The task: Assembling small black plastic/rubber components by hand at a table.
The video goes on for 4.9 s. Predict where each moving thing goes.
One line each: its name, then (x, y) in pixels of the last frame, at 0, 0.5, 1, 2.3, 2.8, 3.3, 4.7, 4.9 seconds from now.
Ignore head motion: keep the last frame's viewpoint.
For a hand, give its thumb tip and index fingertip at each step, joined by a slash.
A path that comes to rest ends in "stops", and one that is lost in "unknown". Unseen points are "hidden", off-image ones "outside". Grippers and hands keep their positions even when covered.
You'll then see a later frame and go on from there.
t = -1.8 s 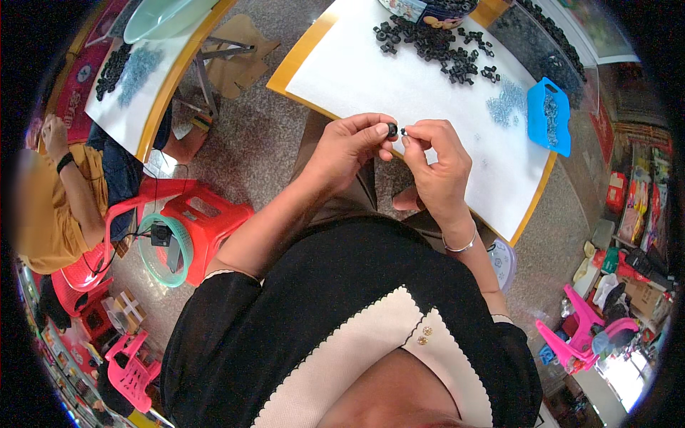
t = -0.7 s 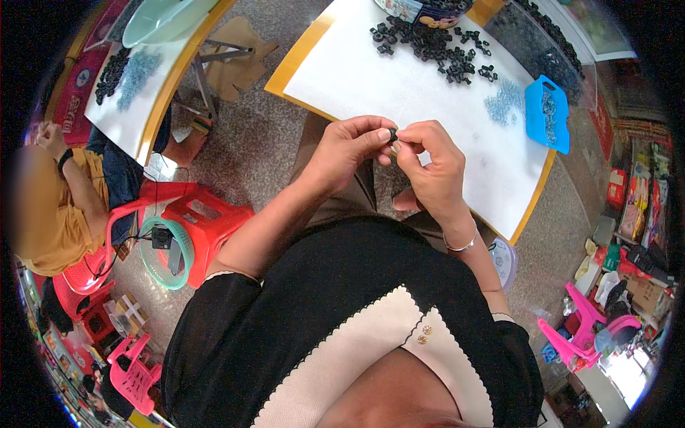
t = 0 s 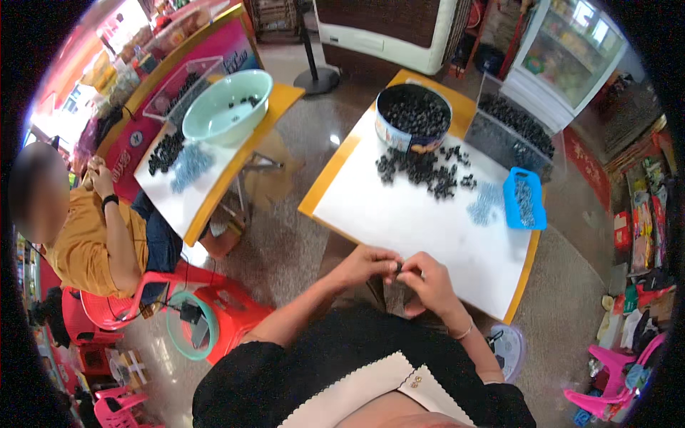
left hand: (396, 265)/(402, 264) (401, 280)/(408, 278) (402, 283)/(410, 279) (410, 283)/(412, 284) (415, 284)/(419, 287) (413, 280)/(422, 283) (416, 280)/(411, 295) (410, 261)/(412, 274)
right hand: (404, 275)/(408, 271) (410, 290)/(412, 288) (410, 292)/(413, 288) (415, 291)/(416, 286) (418, 288)/(419, 284) (416, 287)/(418, 279) (411, 288)/(404, 270) (404, 277)/(407, 256)

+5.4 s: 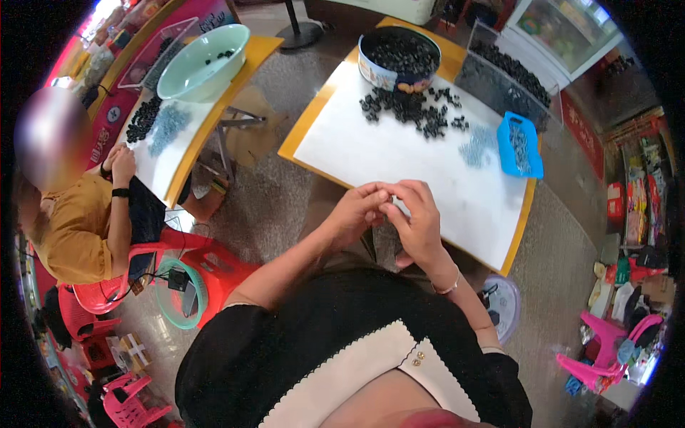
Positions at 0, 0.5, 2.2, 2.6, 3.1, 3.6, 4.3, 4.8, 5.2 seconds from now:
small black ring: hidden hidden hidden hidden hidden hidden hidden (394, 133) (382, 160)
left hand: (384, 191)/(393, 191) (379, 184)/(391, 178) (392, 192)/(403, 205) (378, 179)/(387, 185) (379, 179)/(393, 178) (378, 190)/(389, 192) (369, 181)/(376, 185) (366, 167)/(376, 170) (378, 151)/(388, 153)
right hand: (390, 206)/(390, 191) (397, 189)/(398, 183) (401, 200)/(394, 191) (383, 192)/(380, 171) (392, 189)/(392, 175) (517, 76)/(520, 71) (397, 101)/(400, 95) (396, 140)/(394, 129) (393, 162)/(393, 155)

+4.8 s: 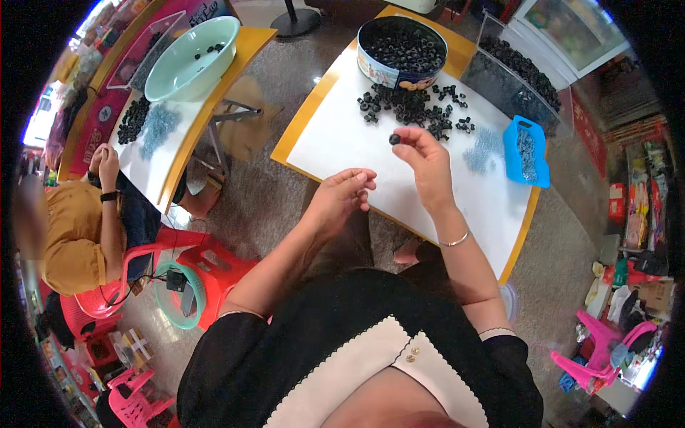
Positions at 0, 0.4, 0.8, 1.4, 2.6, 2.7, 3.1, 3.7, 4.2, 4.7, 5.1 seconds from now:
small black ring: (395, 139) (382, 169) (328, 106) (392, 188) (395, 185) (393, 185) (387, 188) (386, 173) (391, 181) (391, 195) (386, 204)
small clear plastic insert: hidden hidden hidden hidden (416, 189) (420, 185) (416, 183) (411, 181) (404, 181) (398, 193) hidden
left hand: (364, 175)/(375, 178) (377, 160)/(388, 161) (319, 102)/(327, 99) (387, 185)/(394, 179) (388, 188)/(395, 175) (384, 184)/(394, 173) (380, 187)/(388, 178) (380, 176)/(387, 166) (387, 188)/(391, 172) (388, 201)/(396, 191) (380, 204)/(391, 198)
right hand: (397, 147)/(396, 135) (393, 172)/(393, 165) (426, 174)/(430, 162) (479, 178)/(481, 177) (426, 185)/(417, 179) (427, 182)/(419, 177) (422, 186)/(416, 184) (418, 184)/(414, 174) (412, 184)/(409, 176) (401, 197)/(405, 191) (399, 193)/(400, 192)

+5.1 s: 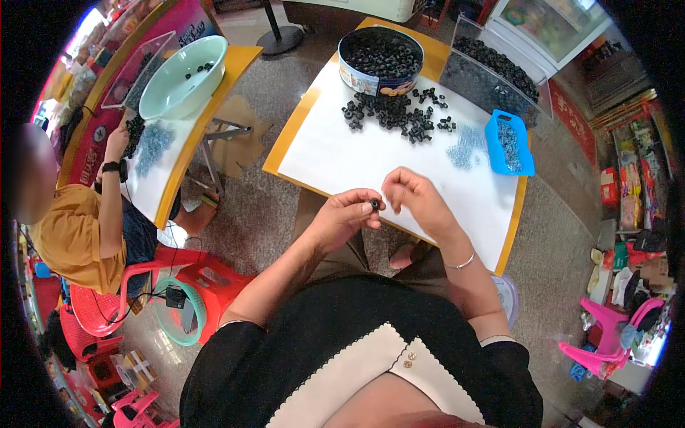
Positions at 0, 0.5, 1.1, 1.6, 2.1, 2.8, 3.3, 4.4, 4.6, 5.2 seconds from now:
small black ring: (375, 204) (363, 195) (351, 180) (350, 182) (363, 183) (373, 175) (378, 177) (382, 196) (381, 202) (381, 189)
left hand: (369, 205)/(379, 198) (357, 195)/(365, 187) (345, 181)/(350, 173) (342, 182)/(349, 174) (356, 181)/(364, 174) (366, 173)/(374, 167) (371, 176)/(380, 169) (378, 193)/(387, 188) (379, 199)/(387, 195) (373, 186)/(381, 182)
right hand: (386, 192)/(387, 191) (395, 129)/(391, 123) (362, 152)/(361, 144) (377, 140)/(373, 135) (410, 141)/(398, 137) (428, 151)/(424, 141) (447, 145)/(440, 136) (392, 198)/(392, 194) (392, 202)/(391, 199) (394, 192)/(394, 187)

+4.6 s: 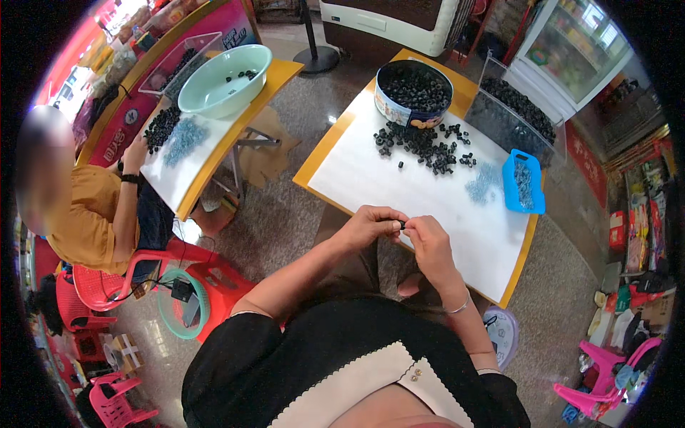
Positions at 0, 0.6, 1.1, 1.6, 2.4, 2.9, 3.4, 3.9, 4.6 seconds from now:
left hand: (400, 223)/(407, 221) (396, 211)/(403, 208) (399, 216)/(406, 213) (399, 214)/(406, 210) (408, 224)/(415, 221) (407, 231)/(412, 229) (404, 226)/(412, 225) (405, 233)/(414, 244) (412, 232)/(421, 242)
right hand: (412, 227)/(412, 224) (415, 218)/(415, 213) (412, 224)/(413, 220) (414, 221)/(416, 218) (416, 232)/(418, 230) (414, 244)/(418, 242) (415, 239)/(419, 236) (406, 247)/(412, 236) (408, 241)/(410, 232)

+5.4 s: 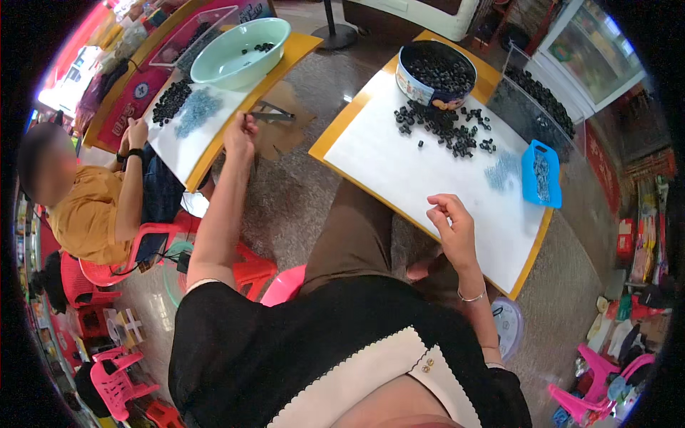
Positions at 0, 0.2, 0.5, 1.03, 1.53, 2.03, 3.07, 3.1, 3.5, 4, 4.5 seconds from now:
small black ring: (421, 143) (421, 143) (421, 143) (421, 143) (421, 143) (421, 143) (477, 237) (477, 239) (474, 239) (452, 229) (434, 227)
left hand: (237, 112)/(244, 113) (273, 105)/(279, 106) (422, 189)/(432, 194) (447, 179)/(454, 183) (429, 175)/(438, 178) (404, 169)/(412, 174) (473, 171)/(471, 168) (478, 171)/(476, 165) (469, 168)/(474, 160) (449, 217)/(450, 221) (431, 223)/(433, 223)
right hand: (433, 212)/(433, 199) (439, 214)/(438, 206) (424, 203)/(427, 186) (455, 189)/(454, 174) (560, 106)/(564, 96) (424, 149)/(424, 141) (474, 240)/(478, 234) (475, 241)/(478, 236) (472, 242)/(475, 237) (455, 234)/(456, 227) (435, 232)/(437, 223)

